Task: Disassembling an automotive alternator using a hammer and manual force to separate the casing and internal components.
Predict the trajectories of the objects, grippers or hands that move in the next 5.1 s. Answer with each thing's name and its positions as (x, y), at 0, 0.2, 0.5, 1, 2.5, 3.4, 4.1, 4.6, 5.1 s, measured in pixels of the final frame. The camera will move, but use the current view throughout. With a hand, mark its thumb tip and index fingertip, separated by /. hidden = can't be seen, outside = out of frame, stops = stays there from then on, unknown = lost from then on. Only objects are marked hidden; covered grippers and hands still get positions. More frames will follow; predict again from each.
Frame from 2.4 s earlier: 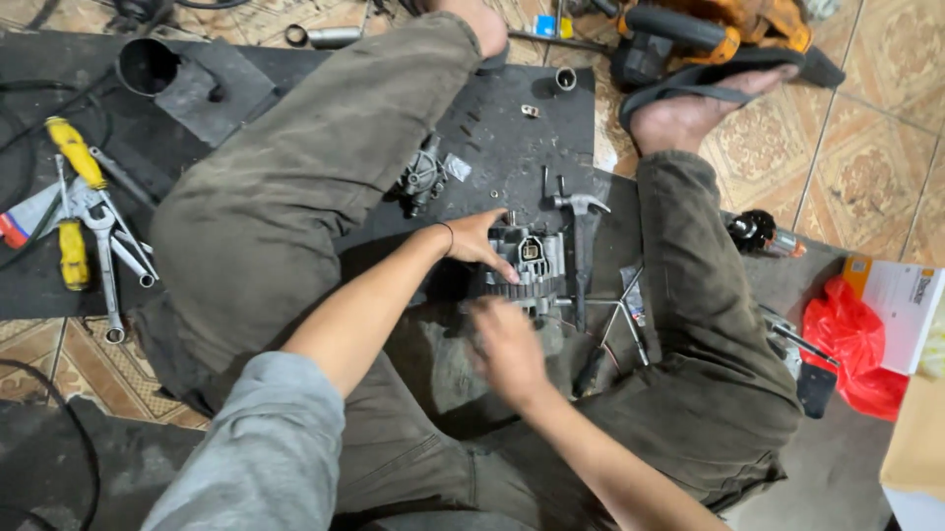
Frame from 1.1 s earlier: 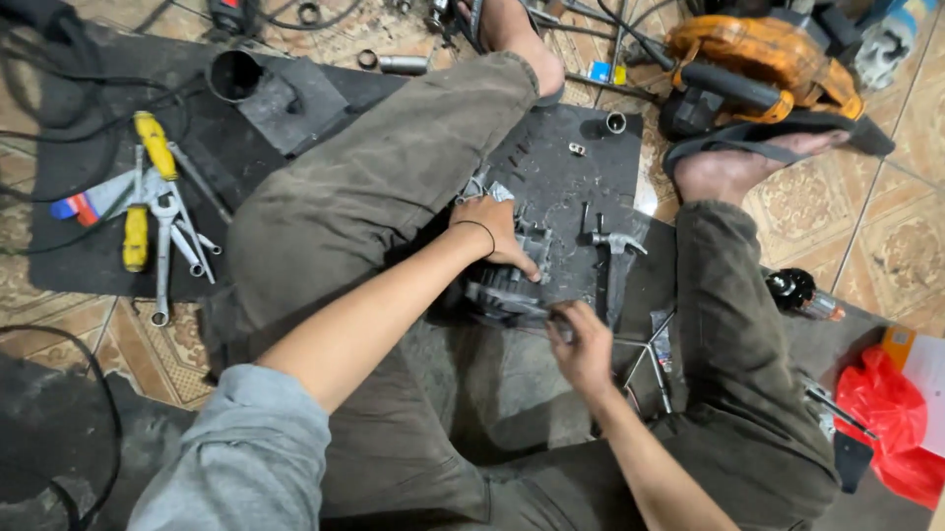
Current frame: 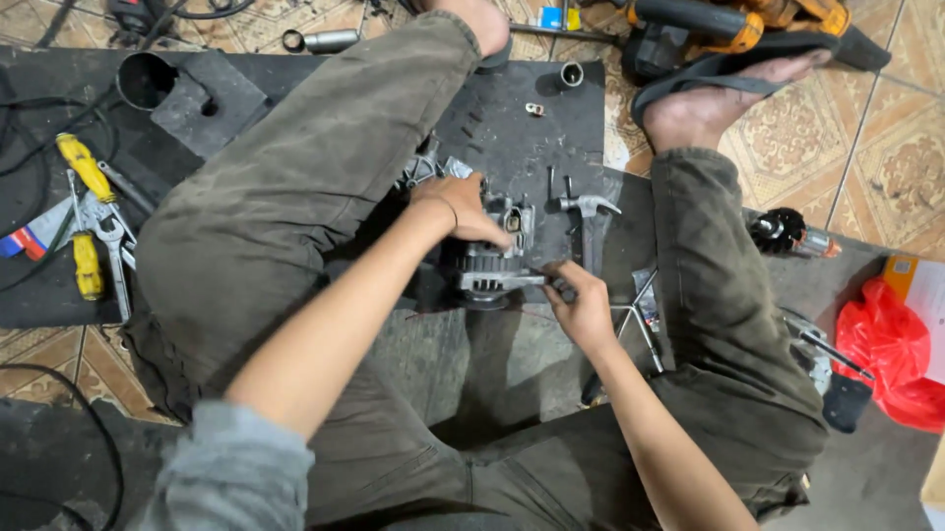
grey metal alternator: (492, 251) (494, 254) (493, 253) (490, 258) (491, 267) (490, 280) (500, 280) (492, 284) (484, 277)
claw hammer: (591, 236) (591, 236) (583, 250) (620, 229) (807, 132) (582, 315) (799, 203) (717, 228) (649, 249)
left hand: (516, 252)/(477, 182) (532, 256)/(471, 198) (524, 245)/(473, 204) (515, 252)/(479, 215) (525, 247)/(490, 216) (527, 270)/(499, 237) (529, 265)/(491, 238) (526, 267)/(494, 235) (519, 262)/(488, 233)
right hand: (542, 290)/(540, 273) (542, 304)/(549, 268) (573, 300)/(596, 281) (659, 262)/(669, 294) (794, 181)/(776, 209) (665, 353)/(656, 345) (738, 317)/(729, 308) (665, 380)/(657, 378) (710, 334)/(693, 330)

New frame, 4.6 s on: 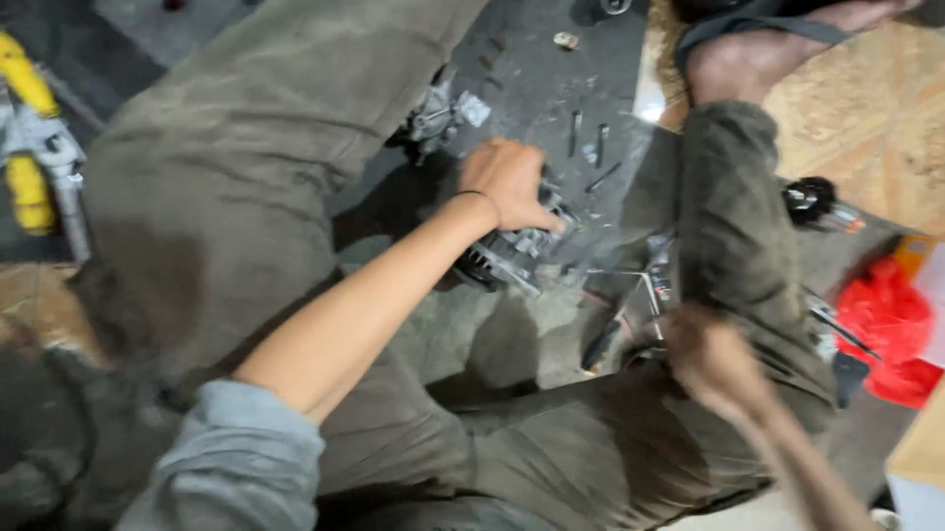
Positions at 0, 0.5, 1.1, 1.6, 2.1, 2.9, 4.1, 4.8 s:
grey metal alternator: (514, 236) (507, 228) (517, 231) (551, 220) (535, 213) (529, 191) (516, 198) (523, 195)
claw hammer: (778, 200) (693, 215) (647, 184) (594, 200) (586, 204) (640, 201) (691, 228) hidden
left hand: (555, 221)/(523, 181) (548, 215)/(516, 177) (557, 218)/(521, 162) (570, 243)/(533, 145) (564, 235)/(529, 152) (565, 209)/(543, 131) (559, 209)/(538, 120) (554, 215)/(546, 142)
right hand: (678, 352)/(669, 348) (743, 313)/(722, 306) (637, 218)/(629, 213) (579, 227)/(574, 220) (562, 213)/(576, 212) (629, 239)/(621, 234) (708, 273)/(683, 272) (701, 297)/(691, 290)

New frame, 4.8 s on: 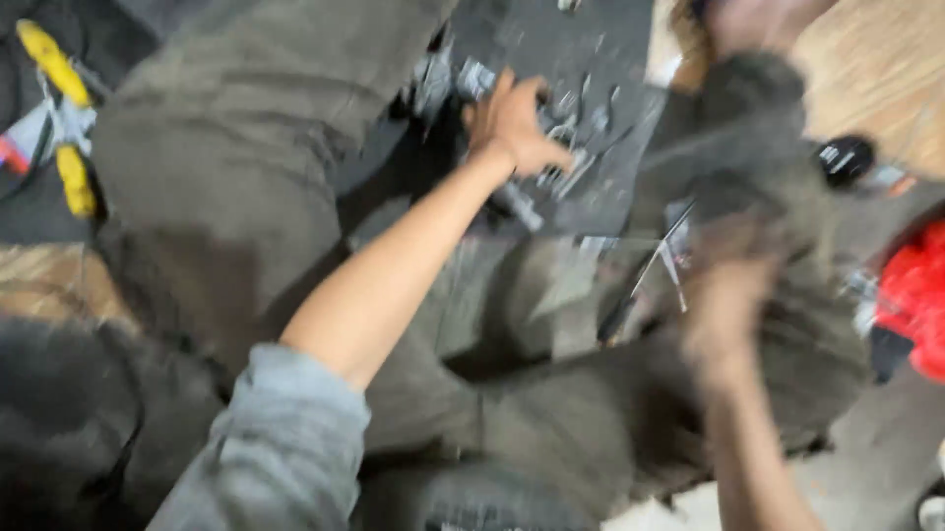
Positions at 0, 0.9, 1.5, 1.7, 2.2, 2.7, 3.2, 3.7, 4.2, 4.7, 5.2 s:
grey metal alternator: (532, 165) (527, 185) (534, 173) (525, 179) (514, 177) (525, 184) (534, 193) (546, 184) (555, 183) (550, 183) (487, 163)
claw hammer: hidden (662, 173) (645, 152) (618, 134) stops
left hand: (564, 183)/(552, 109) (561, 167)/(523, 116) (523, 161)/(482, 114) (504, 146)/(456, 157) (477, 147)/(462, 163) (473, 151)/(462, 168) (480, 186)/(469, 188) (524, 219)/(505, 220) (578, 191)/(545, 132) (568, 202)/(542, 120) (519, 173)/(461, 85)
right hand: (724, 255)/(715, 249) (623, 197)/(609, 212) (595, 179)/(617, 174) (578, 149)/(595, 146) (515, 157)/(567, 139) (523, 156)/(570, 158) (541, 151)/(592, 151) (555, 161)/(592, 126) (516, 229)/(598, 188) (507, 249)/(584, 190) (463, 232)/(511, 176)

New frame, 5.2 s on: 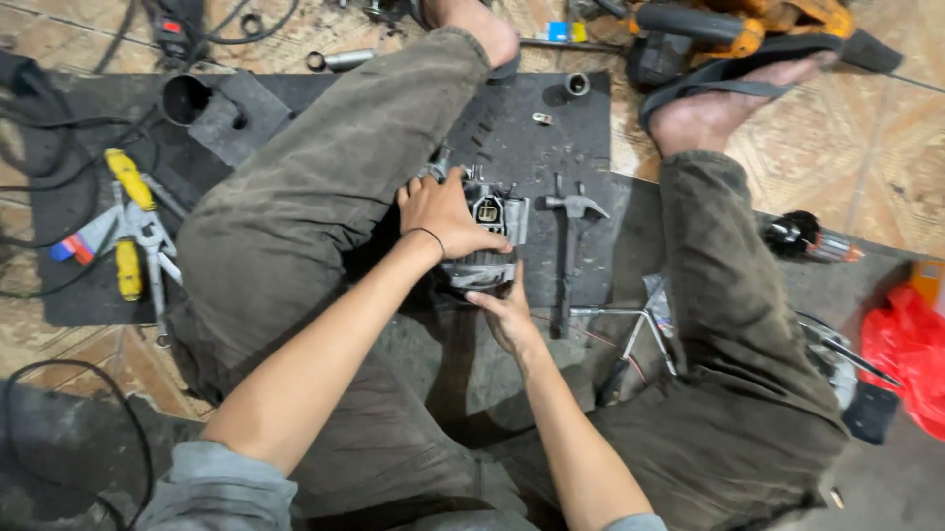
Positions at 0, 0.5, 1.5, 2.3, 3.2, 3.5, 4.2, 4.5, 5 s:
grey metal alternator: (481, 239) (471, 240) (472, 239) (508, 251) (533, 243) (503, 245) (509, 249) (510, 247) (503, 254)
claw hammer: (570, 246) (570, 246) (570, 246) (570, 246) (570, 246) (570, 246) (595, 199) (582, 180) hidden
left hand: (508, 246)/(458, 177) (495, 249)/(458, 180) (484, 268)/(479, 190) (511, 244)/(495, 192) (530, 242)/(518, 201) (501, 227)/(485, 195) (541, 238)/(488, 198) (541, 238)/(490, 196) (531, 231)/(484, 193)
right hand: (461, 300)/(503, 250) (430, 292)/(502, 263) (413, 311)/(435, 278) (518, 310)/(515, 291) (573, 285)/(570, 267) (553, 281)/(550, 258) (634, 249)/(651, 251) (655, 252)/(674, 274) (665, 295)/(655, 287)

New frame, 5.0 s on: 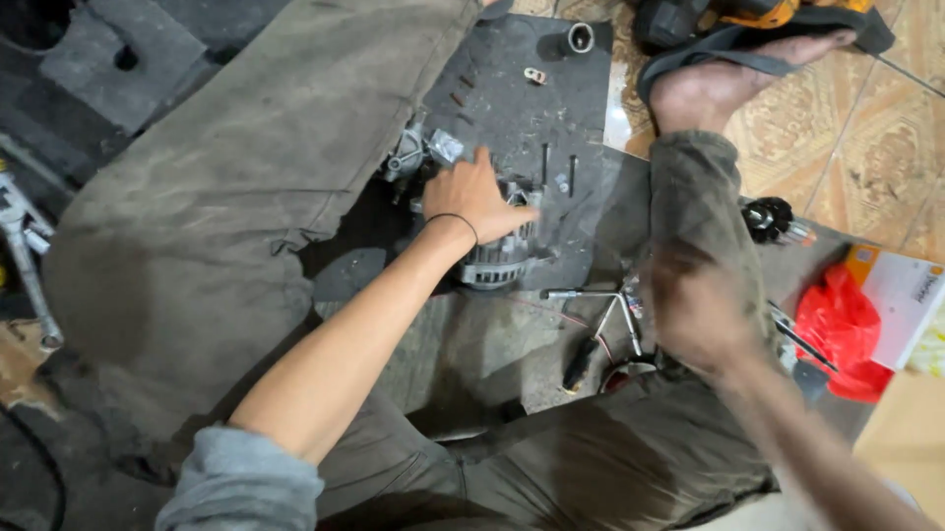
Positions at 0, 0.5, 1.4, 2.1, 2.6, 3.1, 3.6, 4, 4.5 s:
claw hammer: hidden hidden hidden (783, 211) (608, 248) (673, 188) (609, 253) (569, 294) (688, 216)
left hand: (531, 215)/(476, 163) (528, 217)/(491, 176) (541, 222)/(494, 181) (543, 192)/(506, 152) (534, 260)/(495, 170) (529, 243)/(493, 174) (533, 252)/(506, 183) (535, 256)/(508, 180) (530, 257)/(496, 177)
right hand: (667, 294)/(655, 283) (699, 264)/(702, 255) (690, 269)/(689, 286) (764, 253)/(730, 290) (613, 281)/(614, 309) (734, 243)/(714, 242) (736, 276)/(723, 287) (608, 312)/(615, 330) (673, 290)/(661, 317)

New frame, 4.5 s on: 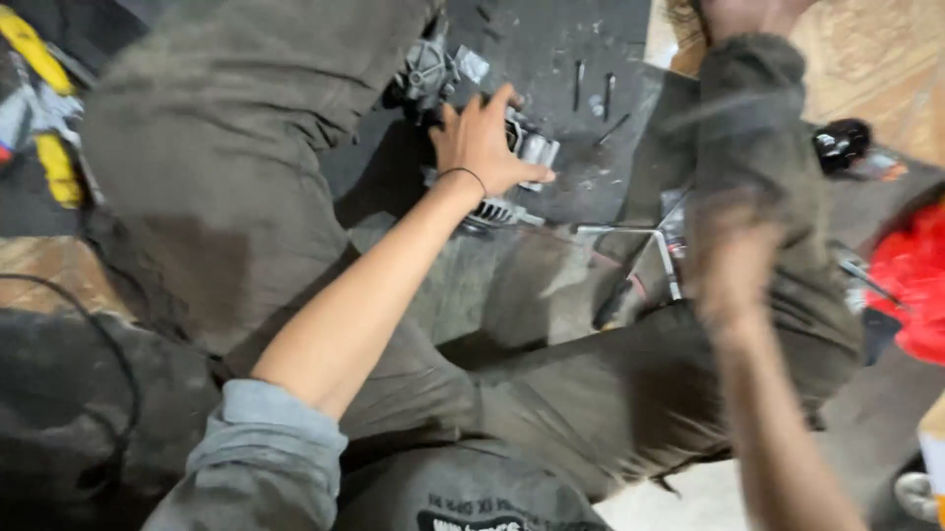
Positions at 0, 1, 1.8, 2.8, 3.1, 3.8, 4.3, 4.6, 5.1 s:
grey metal alternator: (502, 170) (512, 194) (508, 193) (497, 195) (486, 195) (535, 159) (542, 168) (552, 160) (554, 161)
claw hammer: (723, 148) (601, 168) (611, 172) stops
left hand: (550, 194)/(516, 113) (506, 162)/(477, 135) (523, 194)/(450, 180) (527, 209)/(448, 172) (515, 210)/(444, 177) (527, 201)/(500, 136) (507, 184)/(496, 142) (530, 194)/(510, 122) (554, 200)/(528, 104)
right hand: (707, 230)/(695, 262) (602, 201)/(611, 195) (543, 191)/(550, 167) (546, 174)/(524, 215) (542, 177)/(524, 189) (539, 169)/(580, 152) (527, 179)/(589, 174) (537, 173)/(594, 172) (597, 180)/(585, 177)

